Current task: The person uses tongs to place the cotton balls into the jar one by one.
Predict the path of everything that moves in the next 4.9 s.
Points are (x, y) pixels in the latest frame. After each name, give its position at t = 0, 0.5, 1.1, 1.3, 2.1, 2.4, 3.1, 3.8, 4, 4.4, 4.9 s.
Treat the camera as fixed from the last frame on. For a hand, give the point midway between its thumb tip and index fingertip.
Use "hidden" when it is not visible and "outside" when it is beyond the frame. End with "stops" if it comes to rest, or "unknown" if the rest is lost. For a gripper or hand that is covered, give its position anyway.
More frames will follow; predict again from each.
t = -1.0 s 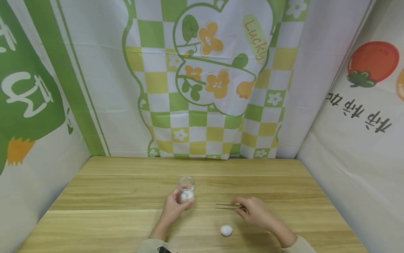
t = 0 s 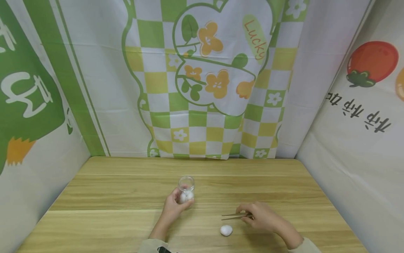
metal tweezers: (237, 216) (240, 221) (240, 225) (240, 225) (238, 221) (236, 219) (233, 212) (230, 207) (229, 205) (228, 203) (224, 200)
white cotton ball: (226, 230) (226, 230) (226, 230) (226, 231) (224, 227) (223, 224) (219, 215) (216, 209) (215, 207) (214, 204) (210, 200)
right hand: (232, 215) (235, 219) (235, 223) (235, 224) (234, 220) (233, 217) (229, 211) (227, 206) (226, 205) (225, 203) (222, 199)

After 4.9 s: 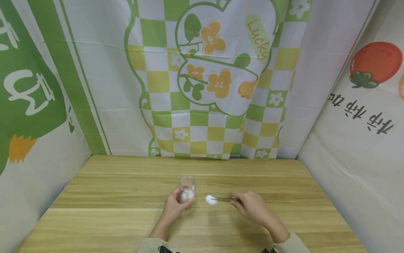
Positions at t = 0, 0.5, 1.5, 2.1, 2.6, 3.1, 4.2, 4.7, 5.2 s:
metal tweezers: (225, 200) (223, 197) (219, 192) (214, 189) (210, 187) (207, 186) (202, 186) (206, 187) (209, 186)
white cotton ball: (211, 200) (209, 197) (204, 192) (198, 189) (195, 186) (191, 185) (186, 184) (187, 190) (187, 190)
right hand: (223, 199) (220, 197) (216, 193) (211, 190) (207, 188) (204, 186) (199, 187) (203, 188) (205, 187)

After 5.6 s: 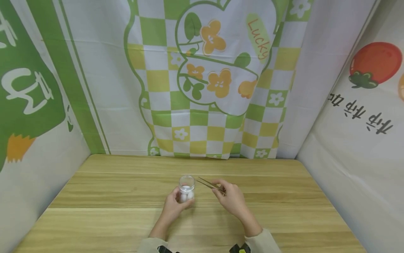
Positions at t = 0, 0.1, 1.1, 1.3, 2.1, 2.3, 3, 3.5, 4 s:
metal tweezers: (211, 185) (211, 185) (217, 188) (218, 190) (223, 195) (224, 196) (225, 202) (225, 204) (224, 207)
right hand: (207, 186) (207, 186) (212, 190) (213, 191) (215, 193) (216, 193) (218, 196) (218, 198) (217, 201)

